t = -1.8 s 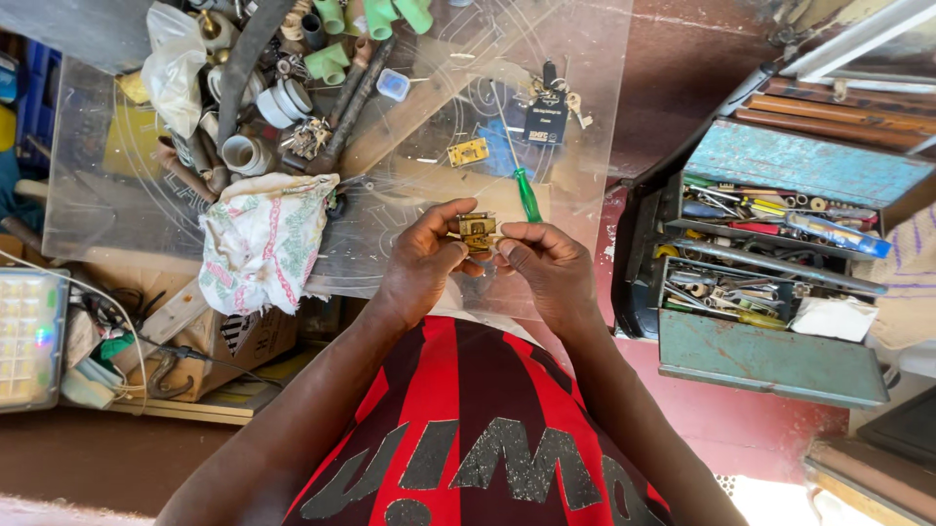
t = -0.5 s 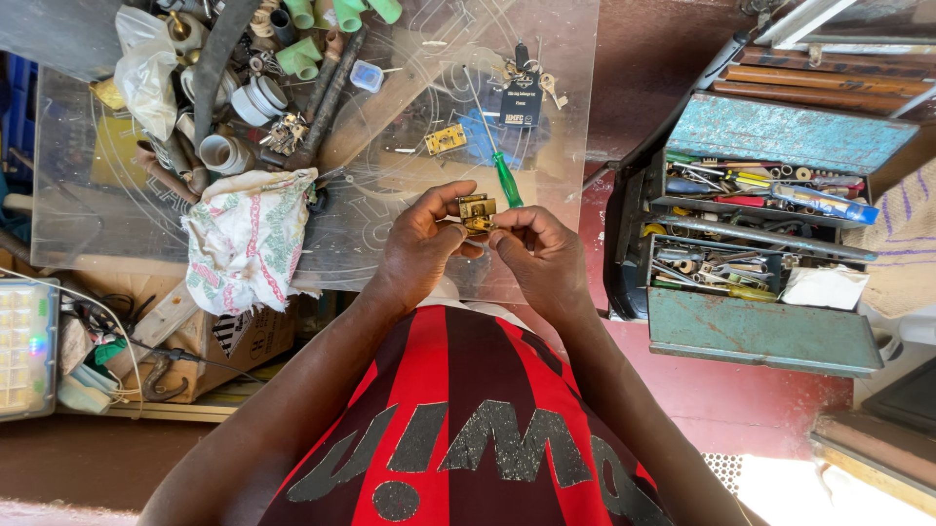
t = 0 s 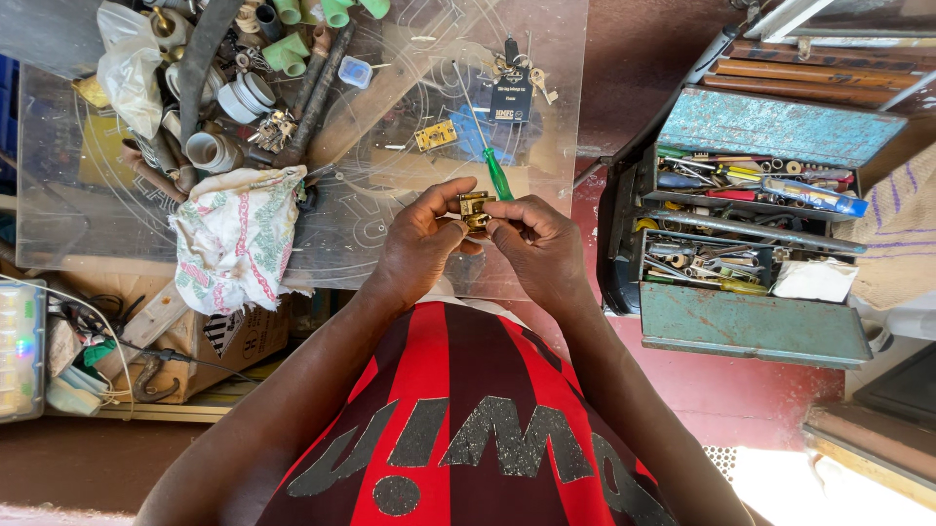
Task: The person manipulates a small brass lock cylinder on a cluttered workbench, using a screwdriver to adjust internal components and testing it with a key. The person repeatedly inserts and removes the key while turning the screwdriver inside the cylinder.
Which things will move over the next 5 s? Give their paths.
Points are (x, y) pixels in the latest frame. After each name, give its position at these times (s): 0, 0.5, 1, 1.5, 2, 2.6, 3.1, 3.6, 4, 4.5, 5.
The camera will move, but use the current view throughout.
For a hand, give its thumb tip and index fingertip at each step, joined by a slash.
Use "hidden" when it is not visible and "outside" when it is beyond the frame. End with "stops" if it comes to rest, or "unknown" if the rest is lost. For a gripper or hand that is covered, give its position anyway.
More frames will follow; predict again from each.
small brass lock body: (475, 210) (477, 210) (469, 208) (475, 210) (479, 210) (489, 207) (478, 211) (433, 219) (397, 201) (413, 198) (428, 195)
small yellow-handled screwdriver: hidden hidden hidden hidden hidden hidden hidden hidden (432, 218) (441, 209) (494, 191)
left hand: (462, 225)/(472, 183) (463, 224)/(473, 184) (460, 218)/(467, 184) (463, 219)/(471, 183) (469, 234)/(476, 182) (475, 231)/(482, 180) (464, 226)/(476, 194) (433, 234)/(441, 212) (397, 203)/(397, 194) (416, 202)/(411, 181) (434, 197)/(431, 176)
right hand: (493, 228)/(487, 209) (488, 228)/(484, 208) (485, 231)/(489, 208) (490, 224)/(497, 219) (489, 227)/(501, 218) (493, 223)/(512, 194) (485, 228)/(488, 205) (468, 231)/(468, 212) (458, 221)/(457, 214) (448, 220)/(454, 211) (471, 208)/(463, 200)

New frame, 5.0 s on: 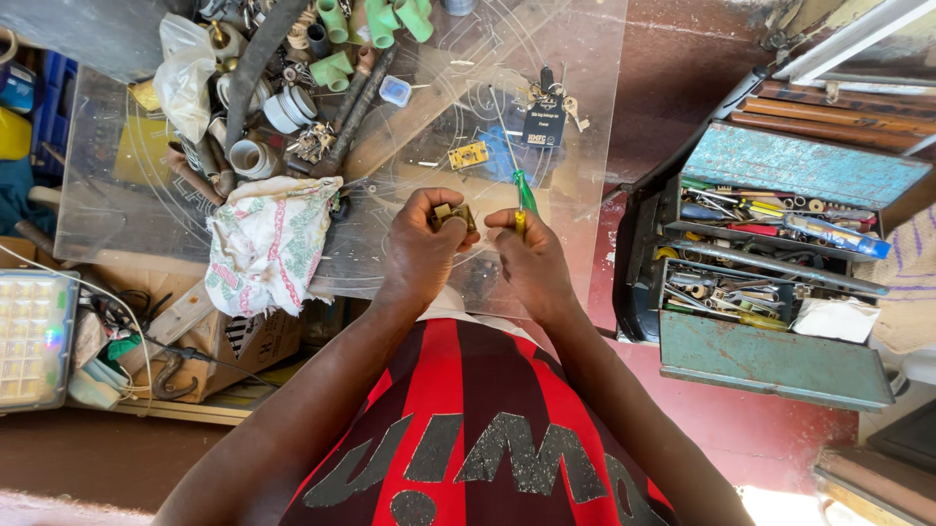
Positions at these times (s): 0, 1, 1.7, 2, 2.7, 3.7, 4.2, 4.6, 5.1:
small brass lock body: (455, 219) (472, 222) (480, 224) (477, 224) (432, 232) (469, 254) (478, 255) (486, 257) (492, 258)
small yellow-handled screwdriver: (519, 218) (537, 239) (527, 236) (521, 231) hidden (559, 250) (554, 253) (545, 252) (540, 253)
left hand: (461, 222)/(459, 201) (480, 230)/(483, 209) (488, 229)/(488, 211) (478, 233)/(484, 211) (440, 232)/(442, 216) (454, 244)/(469, 230) (462, 245)/(480, 231) (475, 244)/(488, 231) (485, 255)/(497, 235)
right hand: (496, 234)/(489, 225) (498, 242)/(490, 222) (504, 236)/(509, 232) (496, 234)/(502, 233) (533, 221)/(521, 226) (540, 254)/(555, 235) (529, 260)/(535, 254) (512, 260)/(514, 251) (513, 260)/(512, 249)

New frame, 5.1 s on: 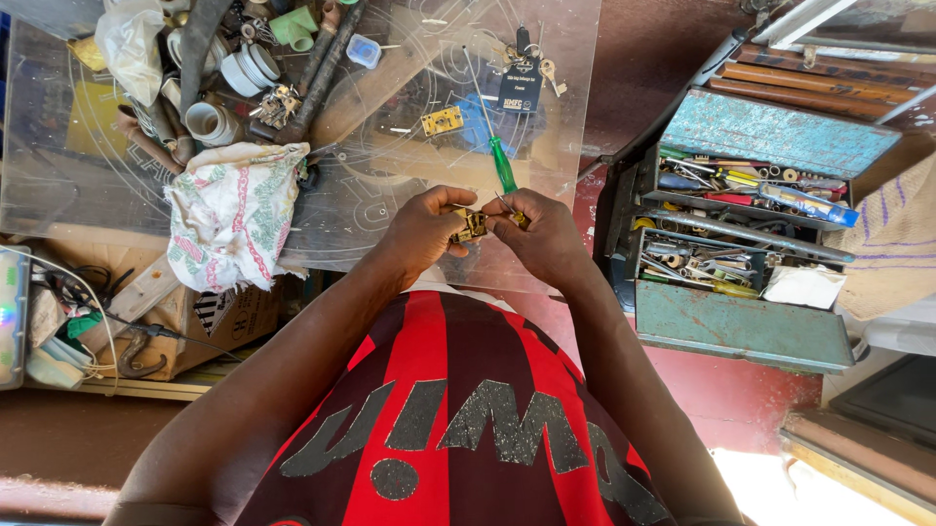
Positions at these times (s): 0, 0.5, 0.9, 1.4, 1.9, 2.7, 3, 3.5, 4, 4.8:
small brass lock body: (469, 224) (470, 222) (463, 216) (462, 209) (460, 197) stops
left hand: (462, 221)/(474, 201) (469, 231)/(473, 203) (467, 225)/(470, 196) (468, 219)/(470, 189) (465, 209)/(468, 176) (467, 211)/(472, 176) (470, 207)/(472, 175) (467, 210)/(469, 169) (466, 212)/(471, 169) (461, 203)/(464, 175)
right hand: (491, 224)/(490, 214) (482, 225)/(481, 213) (487, 213)/(487, 201) (487, 214)/(490, 221) (484, 212)/(486, 203) (481, 215)/(486, 207) (482, 211)/(487, 199) (478, 210)/(489, 199) (483, 213)/(484, 205) (488, 212)/(490, 205)

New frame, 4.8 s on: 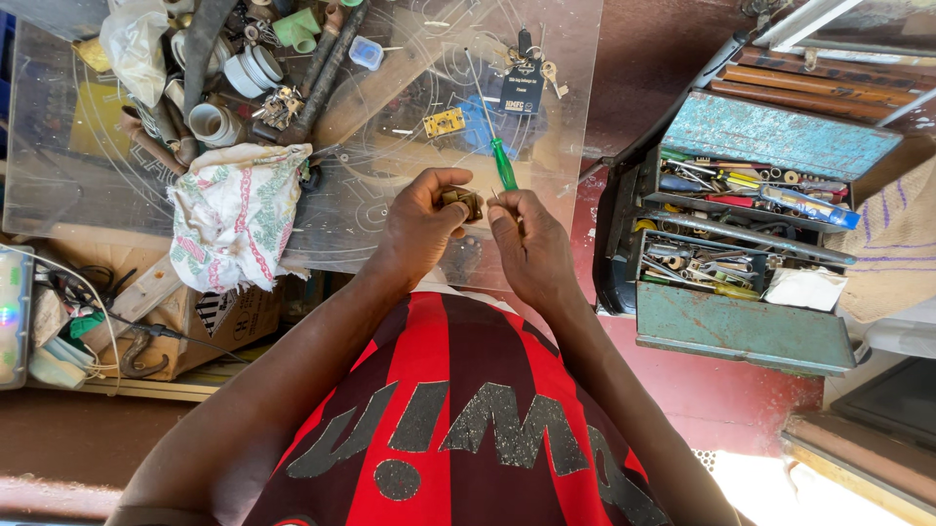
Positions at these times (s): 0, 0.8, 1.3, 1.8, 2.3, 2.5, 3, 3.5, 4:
small yellow-handled screwdriver: (516, 218) (499, 223) (494, 220) (499, 217) (498, 224) (506, 210) (512, 220) stops
left hand: (465, 207)/(468, 178) (458, 214)/(462, 177) (464, 212)/(465, 176) (453, 215)/(455, 182) (462, 224)/(464, 179) (470, 229)/(459, 157) (460, 219)/(461, 201) (460, 213)/(464, 189) (457, 207)/(464, 184)
right hand: (492, 216)/(494, 209) (476, 217)/(481, 221) (477, 217)/(483, 218) (484, 224)/(474, 221) (479, 220)/(478, 224) (495, 214)/(484, 217) (487, 218)/(483, 207) (479, 213)/(478, 213) (478, 213)/(479, 203)

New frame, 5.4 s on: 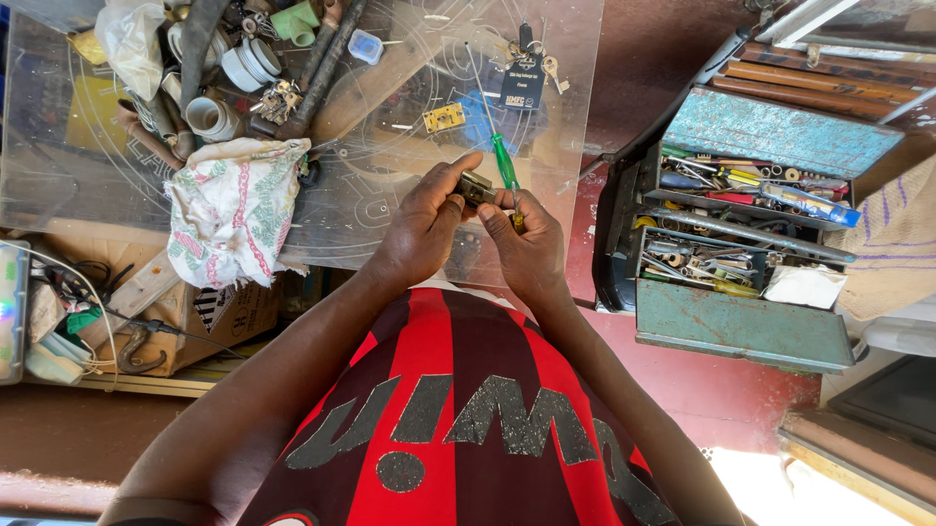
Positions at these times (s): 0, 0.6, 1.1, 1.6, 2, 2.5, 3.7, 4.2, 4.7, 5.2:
small brass lock body: (475, 190) (475, 191) (479, 192) (480, 192) (482, 192) (471, 194) (440, 164) (443, 166) (452, 146) (461, 151)
small yellow-handled screwdriver: (518, 219) (516, 219) (517, 217) (518, 212) (518, 211) (512, 207) hidden hidden (652, 75) hidden
bunch of keys with black tag: (525, 75) (525, 75) (525, 75) (525, 75) (525, 75) (525, 75) (545, 59) (566, 55) (610, 55) (552, 189)
left hand: (457, 199)/(477, 157) (457, 199)/(475, 161) (461, 211)/(475, 159) (463, 212)/(474, 163) (465, 210)/(478, 164) (464, 208)/(475, 183) (438, 176)/(447, 162) (439, 177)/(448, 162) (448, 162)/(458, 149) (461, 169)/(466, 148)
right hand: (484, 209)/(483, 205) (488, 208)/(481, 201) (493, 205)/(481, 200) (500, 203)/(485, 209) (500, 203)/(485, 206) (491, 204)/(479, 205) (570, 25)/(579, 36) (597, 24)/(607, 4) (653, 28)/(635, 23) (566, 172)/(549, 148)

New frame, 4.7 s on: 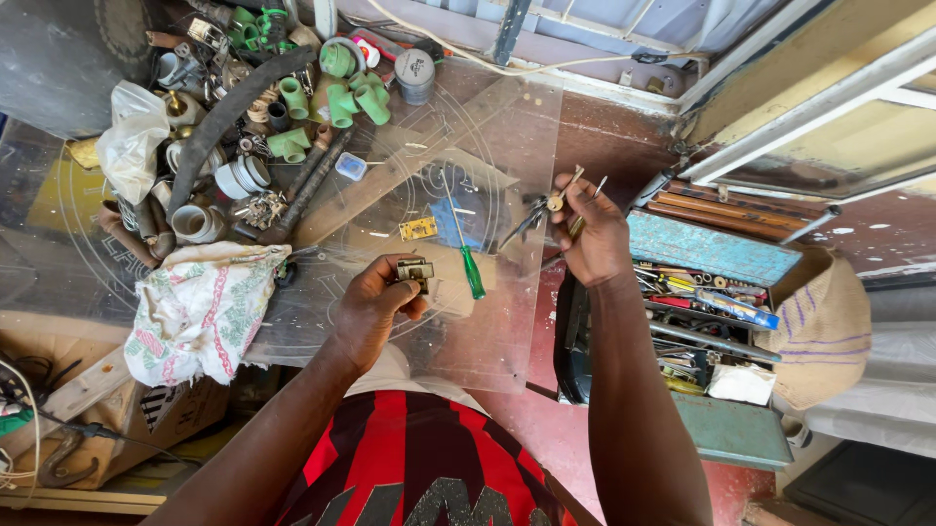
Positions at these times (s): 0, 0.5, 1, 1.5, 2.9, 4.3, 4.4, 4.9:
small brass lock body: (415, 270) (423, 276) (429, 279) (429, 283) (444, 325) (430, 293) stops
bunch of keys with black tag: (544, 209) (498, 319) (473, 342) (475, 332) (469, 338) (469, 353) (465, 355) (458, 356)
left hand: (412, 284)/(421, 272) (422, 292)/(428, 273) (429, 296)/(432, 273) (432, 300)/(434, 274) (432, 334)/(463, 307) (431, 308)/(436, 286) (433, 310)/(438, 285) (427, 314)/(436, 287)
right hand: (577, 188)/(563, 182) (512, 300)/(498, 277) (472, 326)/(469, 304) (468, 322)/(471, 308) (463, 325)/(466, 318) (463, 341)/(476, 338) (458, 344)/(473, 343) (454, 347)/(468, 348)

